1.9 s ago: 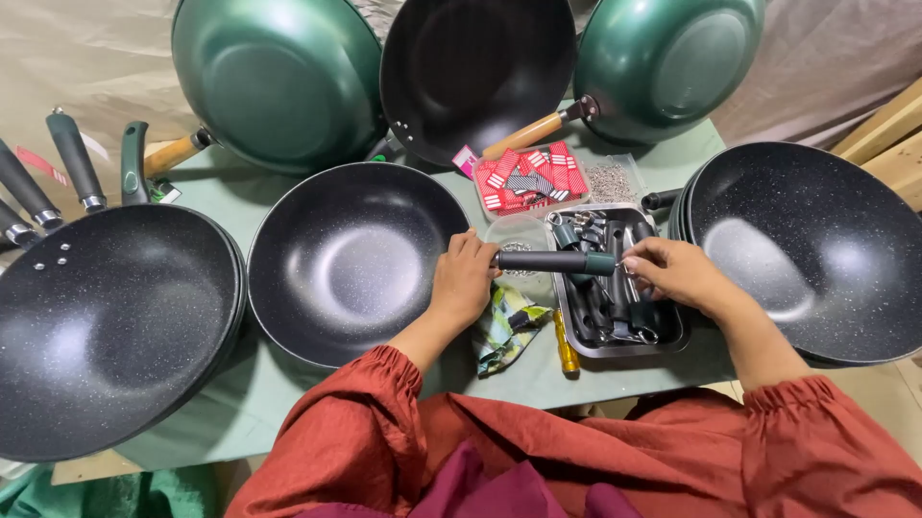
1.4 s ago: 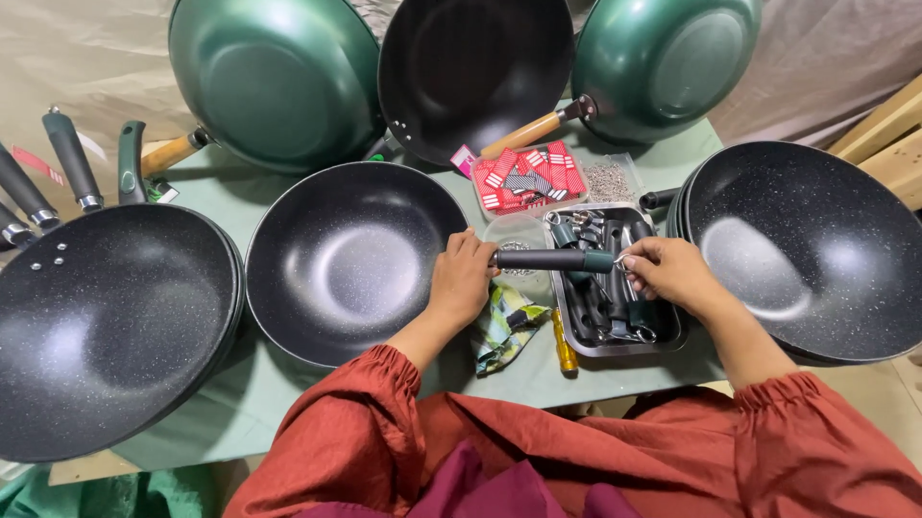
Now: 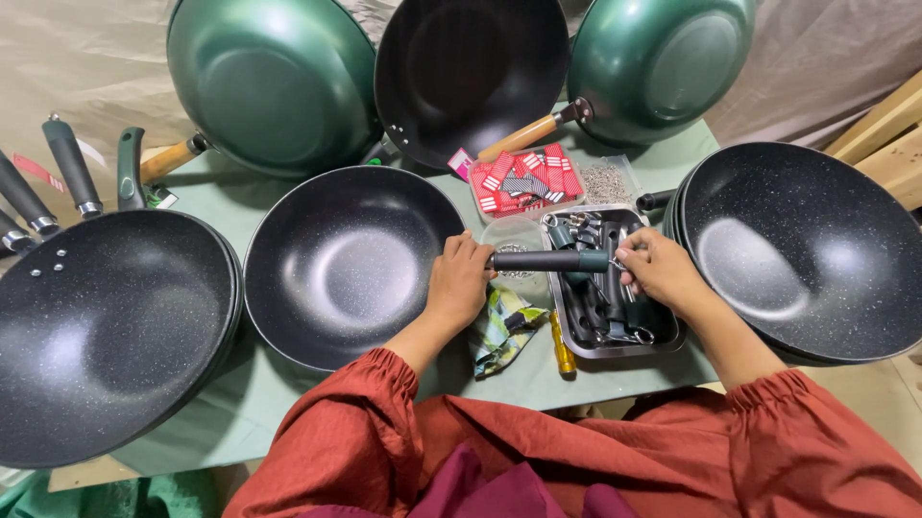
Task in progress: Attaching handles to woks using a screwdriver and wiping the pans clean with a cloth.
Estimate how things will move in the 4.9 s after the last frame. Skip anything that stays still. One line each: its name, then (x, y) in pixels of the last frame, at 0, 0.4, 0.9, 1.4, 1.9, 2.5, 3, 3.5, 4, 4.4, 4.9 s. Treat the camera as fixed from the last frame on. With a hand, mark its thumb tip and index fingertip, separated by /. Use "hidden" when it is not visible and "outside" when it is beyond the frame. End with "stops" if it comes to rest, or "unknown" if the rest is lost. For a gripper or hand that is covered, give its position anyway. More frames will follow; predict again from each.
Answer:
right hand: (620, 255)/(620, 252) (623, 278)/(623, 257) (628, 254)/(620, 272) (629, 262)/(623, 273) (626, 261)/(621, 276) (623, 272)/(619, 273) (619, 279)/(617, 263) (615, 284)/(619, 266) (618, 278)/(619, 265) (617, 273)/(616, 265) (621, 266)/(618, 259)

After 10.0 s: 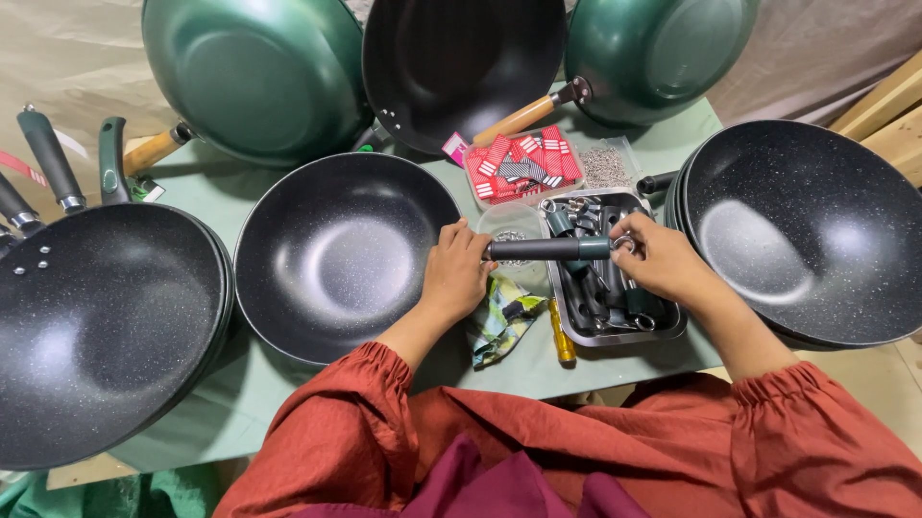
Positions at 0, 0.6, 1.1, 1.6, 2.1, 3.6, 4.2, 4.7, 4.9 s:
right hand: (620, 259)/(616, 239) (620, 261)/(615, 239) (618, 258)/(613, 240) (619, 239)/(612, 240) (620, 250)/(610, 243) (618, 265)/(615, 240) (618, 264)/(614, 240) (613, 253)/(616, 251) (615, 256)/(615, 254)

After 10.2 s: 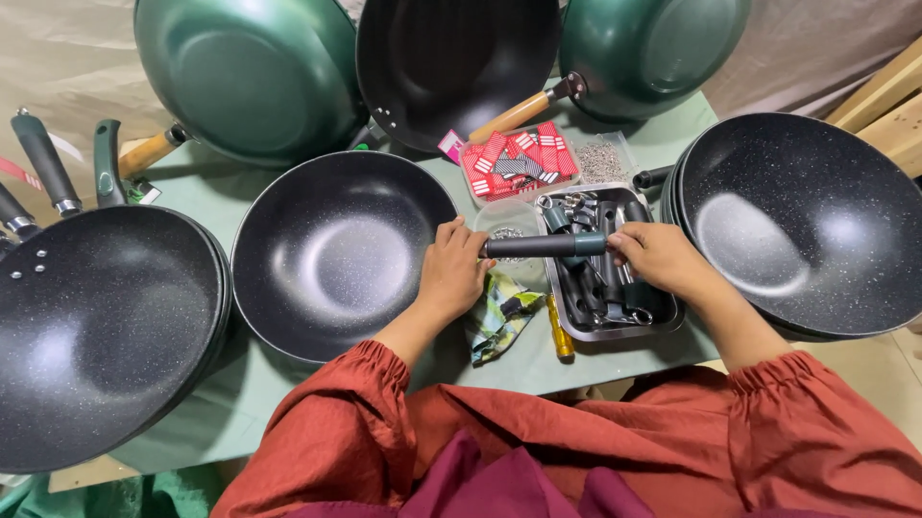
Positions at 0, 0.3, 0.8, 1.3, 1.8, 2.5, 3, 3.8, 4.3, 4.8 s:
right hand: (618, 239)/(616, 256) (617, 240)/(612, 230) (618, 244)/(612, 250) (621, 243)/(616, 237) (614, 254)/(615, 239) (613, 263)/(610, 228) stops

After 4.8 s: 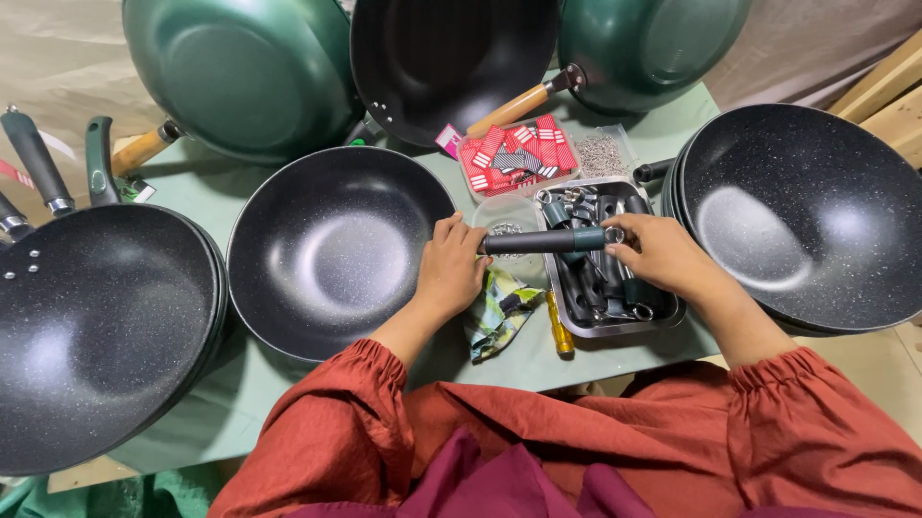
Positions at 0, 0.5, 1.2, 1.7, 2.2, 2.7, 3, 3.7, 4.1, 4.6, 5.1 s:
right hand: (614, 253)/(608, 228) (615, 246)/(606, 221) (613, 246)/(605, 219) (612, 244)/(610, 226) (616, 232)/(614, 255) (617, 234)/(607, 227) (613, 251)/(608, 230) (615, 233)/(610, 244) (617, 239)/(612, 240) (611, 236)/(607, 231) (618, 221)/(612, 228)

